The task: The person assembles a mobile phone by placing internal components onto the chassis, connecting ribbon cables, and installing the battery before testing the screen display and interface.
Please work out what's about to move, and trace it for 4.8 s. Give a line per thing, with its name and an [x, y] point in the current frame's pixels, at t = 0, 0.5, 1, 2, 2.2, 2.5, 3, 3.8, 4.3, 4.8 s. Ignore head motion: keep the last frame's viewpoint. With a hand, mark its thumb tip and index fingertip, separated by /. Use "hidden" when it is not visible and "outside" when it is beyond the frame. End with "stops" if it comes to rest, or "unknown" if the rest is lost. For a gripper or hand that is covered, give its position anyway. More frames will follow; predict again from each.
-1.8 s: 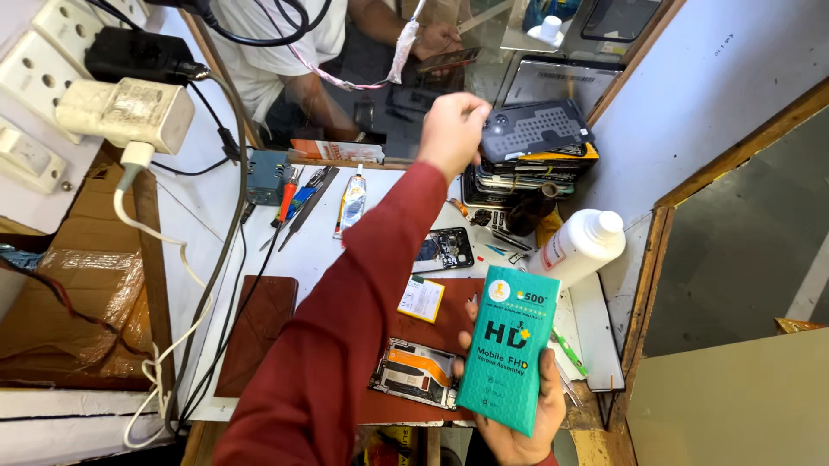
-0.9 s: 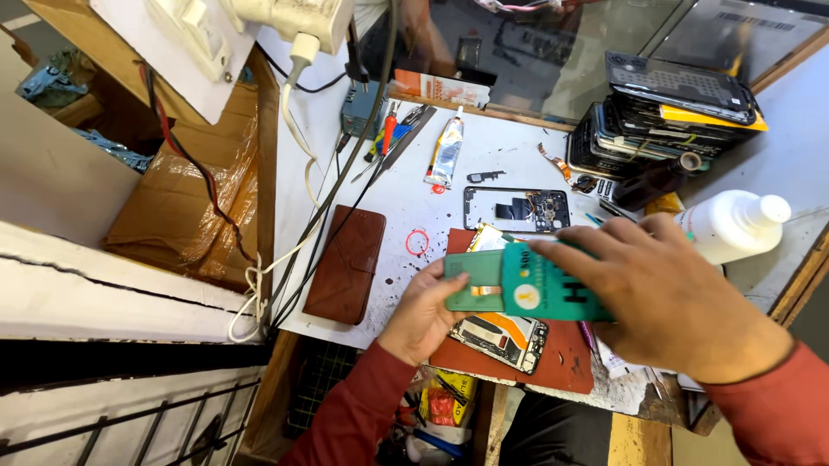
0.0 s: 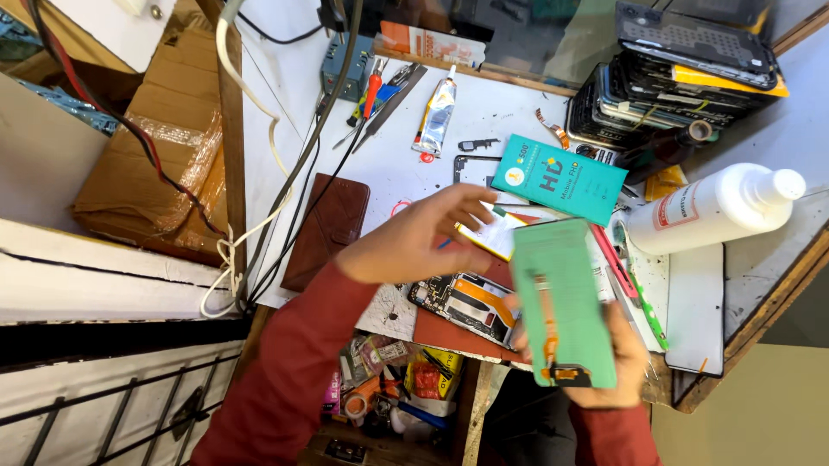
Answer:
replacement phone screen: [562, 303] [657, 326] [573, 308] [492, 285] [479, 282] [473, 284] [494, 306] hidden hidden hidden
phone chassis with circuit board: [466, 304] [482, 300] [484, 264] [449, 271] [449, 265] [447, 269] [493, 308] [494, 294] [485, 280] [482, 275]
left hand: [478, 266]/[492, 204] [430, 308]/[454, 253] [453, 264]/[449, 257] [456, 258]/[450, 268] [448, 247]/[440, 272] [444, 245]/[435, 271] [460, 296]/[457, 286] [431, 306]/[450, 282] [472, 292]/[466, 276] [472, 292]/[472, 283]
right hand: [617, 301]/[535, 280] [687, 362]/[645, 286] [556, 344]/[651, 274] [489, 325]/[542, 240] [485, 325]/[533, 237] [480, 328]/[527, 235] [514, 328]/[528, 290] [496, 324]/[509, 308] [477, 304]/[481, 295] [477, 299]/[481, 289]

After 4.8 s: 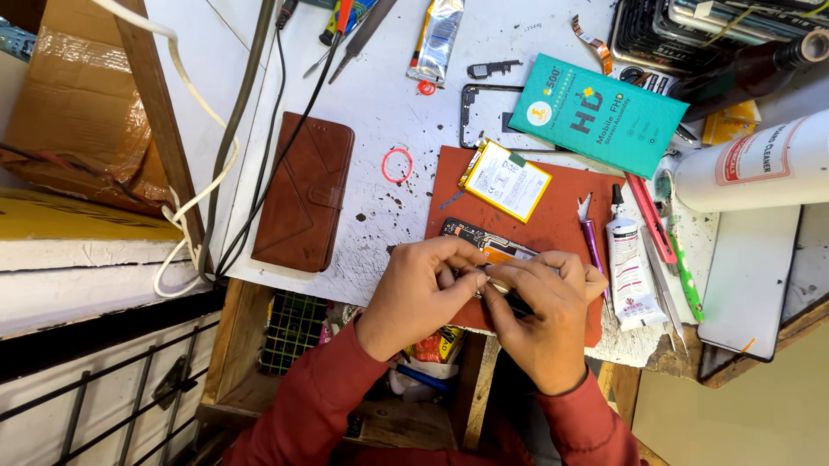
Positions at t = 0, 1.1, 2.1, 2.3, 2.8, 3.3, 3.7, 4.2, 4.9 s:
phone chassis with circuit board: [494, 258] [490, 259] [493, 255] [494, 258] [501, 274] [503, 277] [488, 268] [480, 262] [476, 254]
white battery with yellow edges: [505, 180] [505, 180] [505, 180] [505, 180] [504, 181] [537, 192] [529, 287] [523, 277] [518, 277]
left hand: [479, 277]/[479, 263] [466, 266]/[457, 216] [467, 261]/[459, 219] [465, 262]/[461, 216] [468, 267]/[460, 220] [465, 267]/[459, 222] [466, 260]/[461, 221] [469, 243]/[463, 220] [478, 238]/[460, 222]
right hand: [486, 285]/[491, 274] [488, 288]/[488, 269] [488, 284]/[485, 266] [490, 286]/[487, 269] [505, 221]/[538, 155] [543, 211]/[562, 193] [547, 294]/[550, 267] [540, 280]/[541, 252] [536, 283]/[543, 256]

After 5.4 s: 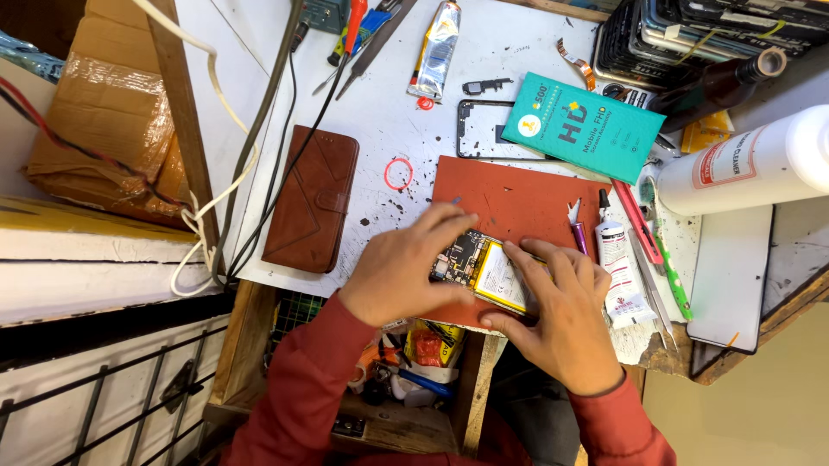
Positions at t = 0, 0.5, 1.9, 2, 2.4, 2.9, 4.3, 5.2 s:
teal HD+ screen package: [583, 127] [583, 127] [583, 127] [583, 127] [576, 109] [495, 248] [501, 286] [497, 286]
replacement phone screen: hidden hidden [491, 262] [484, 265] [437, 277] [468, 237] [483, 266] [479, 266]
phone chassis with circuit board: [479, 268] [481, 298] [491, 265] [484, 268] [443, 277] [467, 240] [482, 269] [479, 268]
white battery with yellow edges: [506, 277] [498, 297] hidden hidden hidden hidden hidden hidden
left hand: [467, 300]/[466, 221] [433, 338]/[448, 252] [511, 335]/[480, 229] [509, 334]/[473, 230] [430, 333]/[472, 233] [496, 297]/[432, 192] [515, 313]/[452, 224] [510, 312]/[453, 225]
right hand: [482, 320]/[510, 246] [492, 344]/[494, 274] [528, 284]/[515, 278] [545, 251]/[543, 242] [582, 163]/[620, 71] [506, 276]/[487, 243] [519, 283]/[507, 274] [509, 281]/[501, 274]

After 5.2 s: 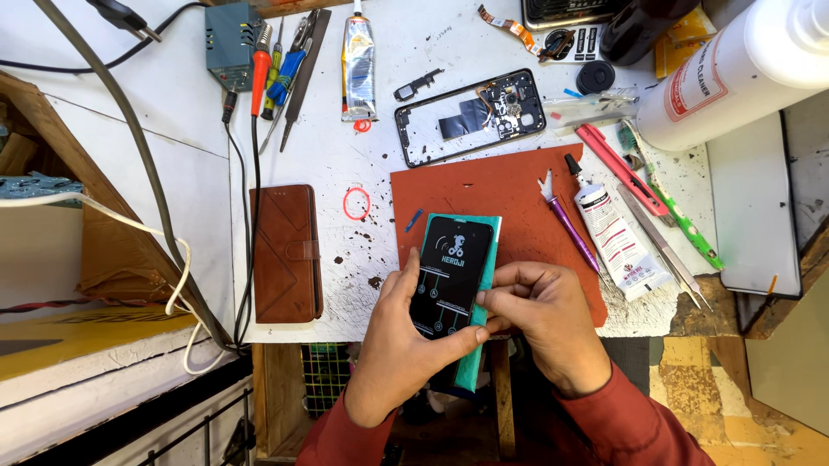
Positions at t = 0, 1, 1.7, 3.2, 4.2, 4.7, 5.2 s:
teal HD+ screen package: [481, 300] [479, 299] [480, 297] [479, 298] [478, 296] [481, 283] [493, 274]
left hand: [482, 335]/[415, 250] [482, 334]/[420, 251] [483, 333]/[420, 248] [480, 336]/[436, 253] [479, 333]/[423, 248] [468, 305]/[407, 241] [378, 274]/[413, 239]
right hand: [488, 294]/[481, 287] [486, 295]/[479, 288] [486, 295]/[479, 288] [488, 292]/[481, 285] [487, 291]/[479, 284] [493, 283]/[480, 272] [501, 271]/[486, 254]

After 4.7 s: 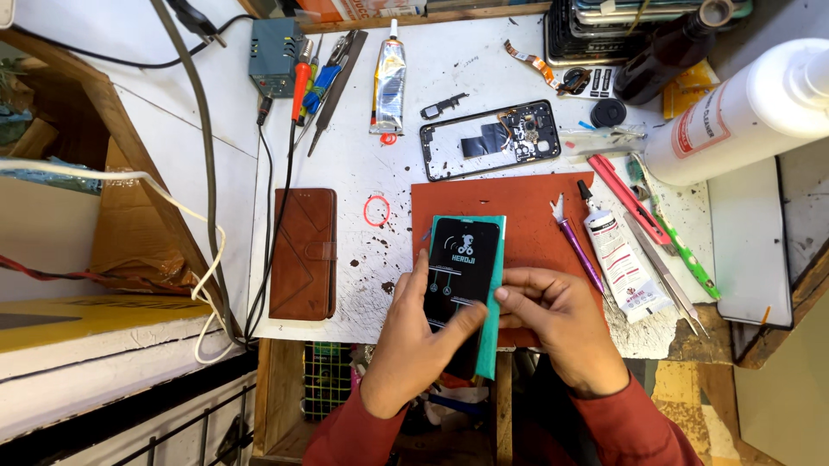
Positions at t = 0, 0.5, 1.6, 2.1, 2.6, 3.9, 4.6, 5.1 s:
teal HD+ screen package: [491, 295] [504, 287] [507, 276] stops
replacement phone screen: [459, 290] [473, 293] [482, 287] stops
phone chassis with circuit board: [459, 293] [473, 293] [482, 287] stops
left hand: [484, 312]/[424, 250] [403, 275]/[431, 248] [467, 279]/[435, 225] [492, 193]/[491, 143] [402, 232]/[405, 209] [391, 290]/[426, 298] [372, 260]/[422, 219] [381, 260]/[414, 214]
right hand: [504, 294]/[491, 284] [512, 285]/[498, 267] [577, 387]/[604, 415] [586, 364]/[608, 391] [583, 383]/[598, 398] [570, 378]/[575, 362] [520, 225]/[500, 282] [495, 246]/[491, 288]

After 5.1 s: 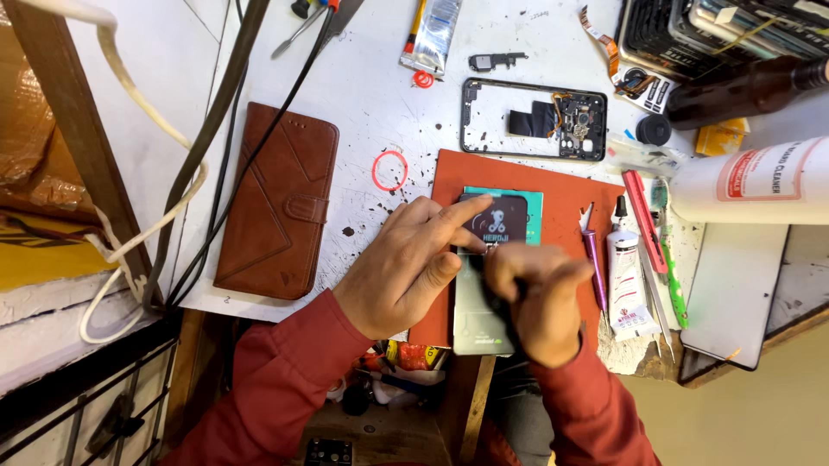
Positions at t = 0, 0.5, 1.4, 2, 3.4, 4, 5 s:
left hand: [458, 260]/[483, 193] [448, 293]/[502, 220] [502, 295]/[515, 225] [451, 220]/[432, 227] [430, 208]/[418, 247] stops
right hand: [600, 269]/[531, 294] [634, 343]/[569, 346] [519, 361]/[520, 332] [529, 362]/[522, 341] [540, 359]/[528, 339] stops

